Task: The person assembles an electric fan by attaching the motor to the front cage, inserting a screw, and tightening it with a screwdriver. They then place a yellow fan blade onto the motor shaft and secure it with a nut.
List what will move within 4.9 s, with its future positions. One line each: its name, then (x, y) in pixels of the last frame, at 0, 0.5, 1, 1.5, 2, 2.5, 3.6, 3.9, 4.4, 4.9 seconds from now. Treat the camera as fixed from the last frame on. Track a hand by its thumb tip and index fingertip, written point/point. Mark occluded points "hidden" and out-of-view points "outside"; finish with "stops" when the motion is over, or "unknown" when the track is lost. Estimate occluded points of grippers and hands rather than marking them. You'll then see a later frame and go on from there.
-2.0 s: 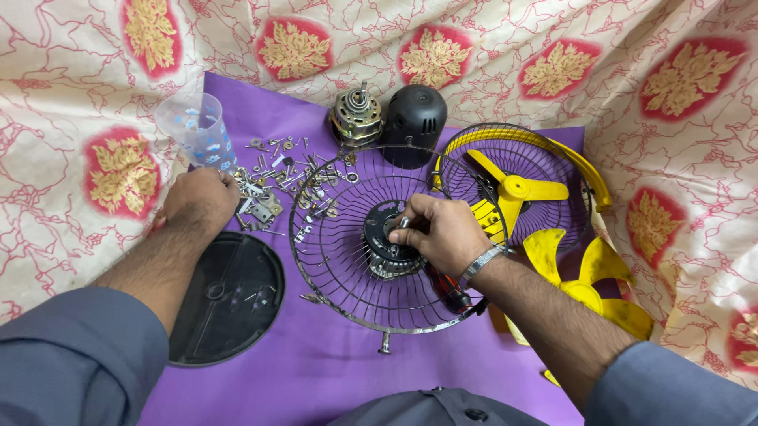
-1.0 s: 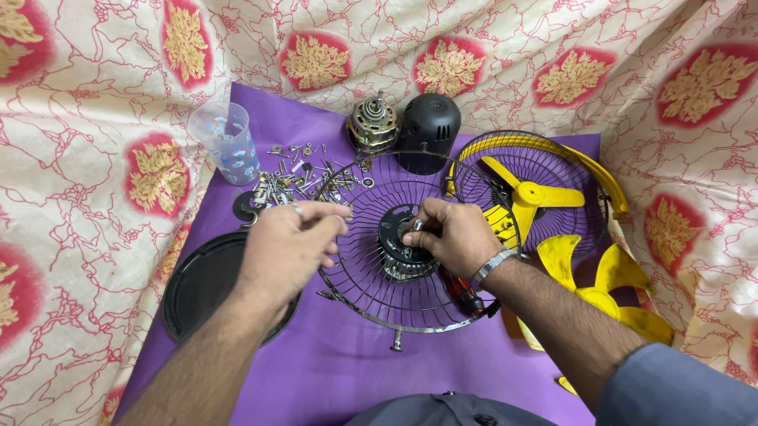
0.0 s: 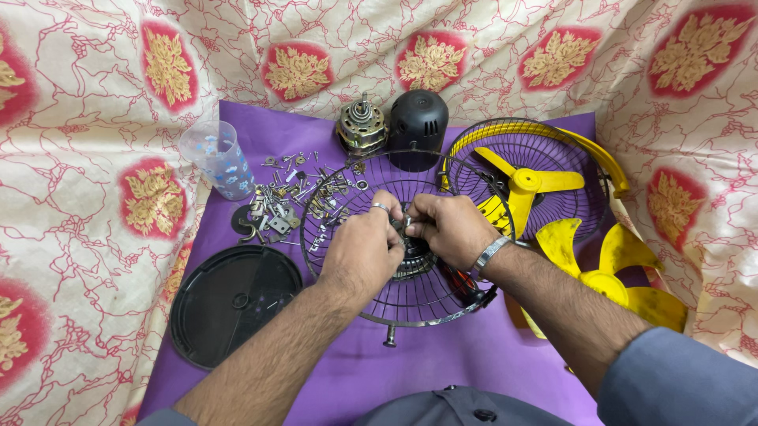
red and black screwdriver: (459, 283) (459, 283) (459, 283) (459, 283) (459, 283) (459, 283) (459, 283) (463, 279) (578, 221) (521, 212)
left hand: (395, 245)/(393, 218) (402, 252)/(397, 217) (407, 247)/(389, 210) (382, 227)/(388, 214) (399, 242)/(398, 234) (400, 253)/(404, 247) (412, 235)/(415, 219) stops
right hand: (409, 230)/(412, 219) (411, 231)/(414, 219) (411, 231)/(415, 221) (414, 230)/(418, 220) (412, 233)/(416, 223) (412, 232)/(416, 224) (507, 265)/(513, 254) (465, 307)/(474, 289) (611, 180)/(597, 196) (498, 233)/(513, 216)

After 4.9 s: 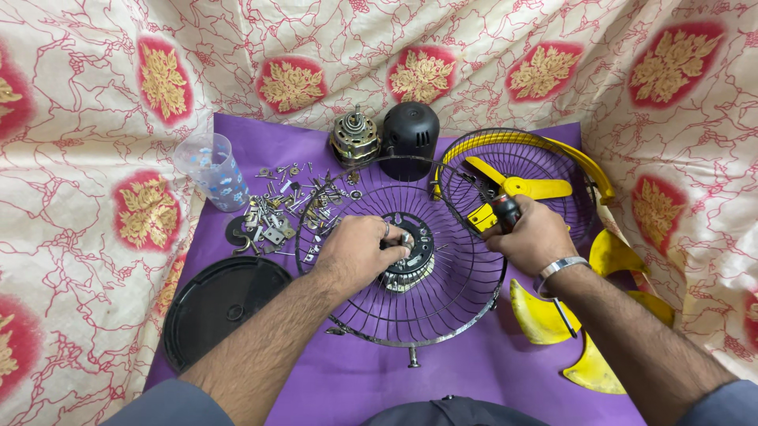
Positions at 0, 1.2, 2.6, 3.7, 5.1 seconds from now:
red and black screwdriver: (512, 221) (506, 225) (443, 185) (439, 184) (535, 244)
right hand: (490, 243)/(505, 225) (497, 242)/(503, 220) (432, 180)/(459, 132) (424, 196)/(462, 169) (552, 253)/(572, 259)

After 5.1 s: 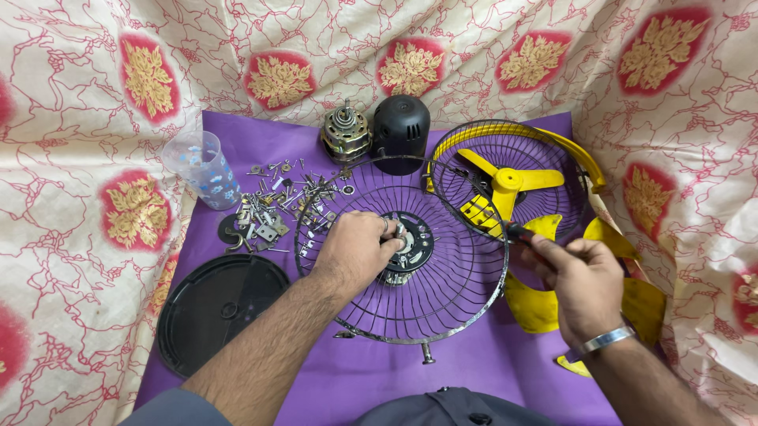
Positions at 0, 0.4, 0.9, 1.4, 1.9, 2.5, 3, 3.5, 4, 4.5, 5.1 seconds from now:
black wire fan cage: (403, 246) (403, 246) (401, 246) (395, 245) (391, 245) (394, 244) (378, 246) (383, 248) (387, 248) (390, 249) (387, 243)
silver fan motor: (400, 267) (403, 268) (401, 268) (396, 266) (393, 266) stops
red and black screwdriver: (523, 237) (496, 259) (469, 263) (465, 271) stops
yellow five-blade fan propeller: (583, 291) (583, 291) (583, 291) (583, 291) (593, 290) (502, 200) (382, 219) (381, 235) (444, 159) (552, 250) (580, 263)
left hand: (400, 242)/(394, 234) (402, 241)/(395, 234) (401, 240)/(392, 235) (392, 239)/(390, 236) (391, 240)/(387, 232) (387, 246)/(389, 225) (382, 241)/(374, 219) (383, 251)/(375, 224) (378, 245)/(374, 233) (391, 247)/(384, 235) (390, 240)/(378, 228)
right hand: (545, 245)/(565, 251) (498, 284)/(514, 286) (471, 290)/(482, 286) (513, 220)/(518, 213) (567, 307)/(597, 270) (504, 205)/(517, 178) (389, 224)/(397, 191) (384, 259)/(388, 207) (447, 173)/(465, 133) (540, 259)/(575, 235) (553, 257)/(583, 233)

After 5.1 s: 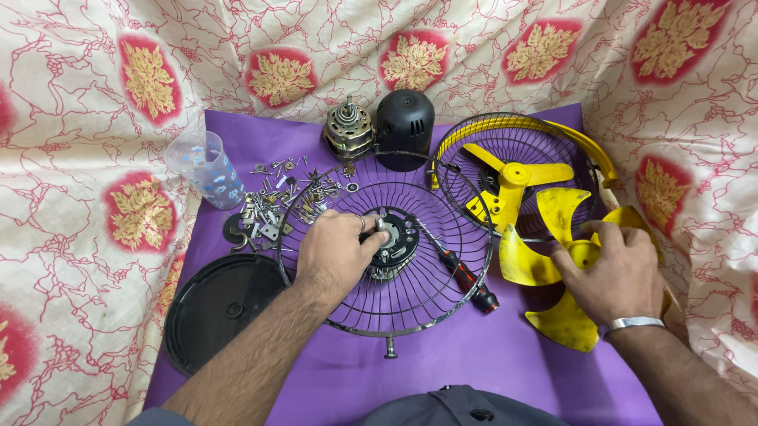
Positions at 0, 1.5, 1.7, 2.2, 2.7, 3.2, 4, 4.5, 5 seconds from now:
right hand: (557, 253)/(588, 229) (482, 207)/(480, 223) (488, 228)/(488, 244) (474, 255)/(476, 259) (467, 258)/(467, 261) (465, 256)/(464, 258) (469, 260)/(469, 262) (473, 224)/(501, 225) (383, 263)/(383, 258)

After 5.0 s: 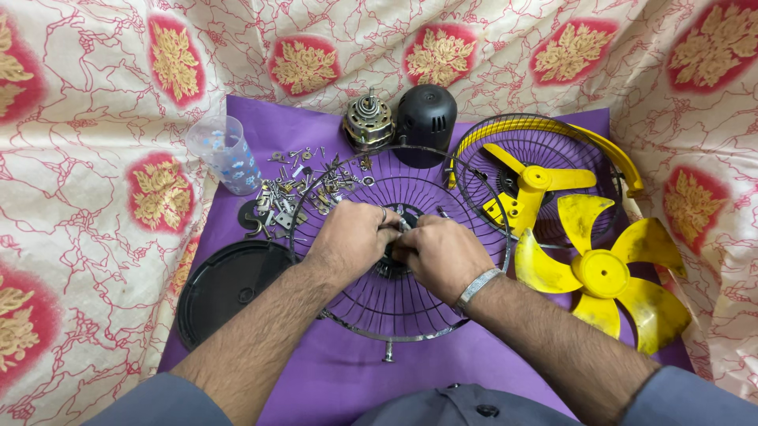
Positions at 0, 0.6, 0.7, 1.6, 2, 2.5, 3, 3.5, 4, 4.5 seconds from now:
right hand: (401, 256)/(401, 251) (405, 252)/(413, 247) (404, 254)/(414, 248) (413, 249)/(418, 238) (409, 234)/(422, 232) (489, 211)/(505, 216) (481, 247)/(493, 256) (480, 248)/(494, 270) (486, 252)/(503, 266) (489, 249)/(505, 261)

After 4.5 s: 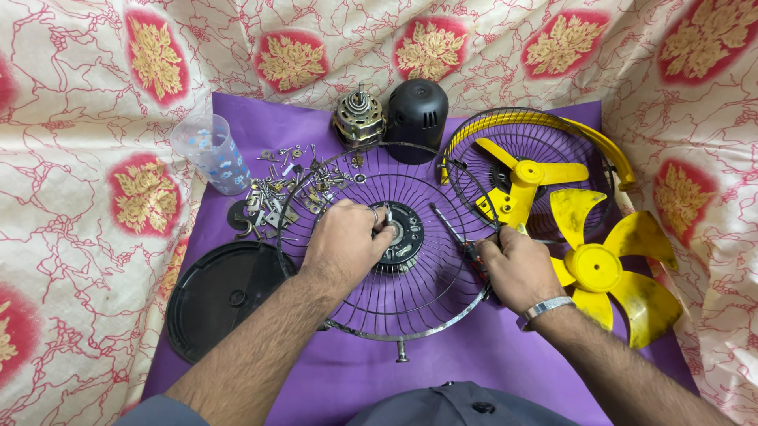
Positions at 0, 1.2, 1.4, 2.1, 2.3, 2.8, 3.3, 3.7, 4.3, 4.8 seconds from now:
right hand: (482, 243)/(498, 254) (461, 182)/(447, 172) (437, 209)/(427, 204) (416, 215)/(419, 213) (424, 207)/(422, 204) (418, 219)/(423, 214) (412, 221)/(418, 218) (412, 226)/(414, 213) (418, 226)/(423, 219) (411, 226)/(413, 219)

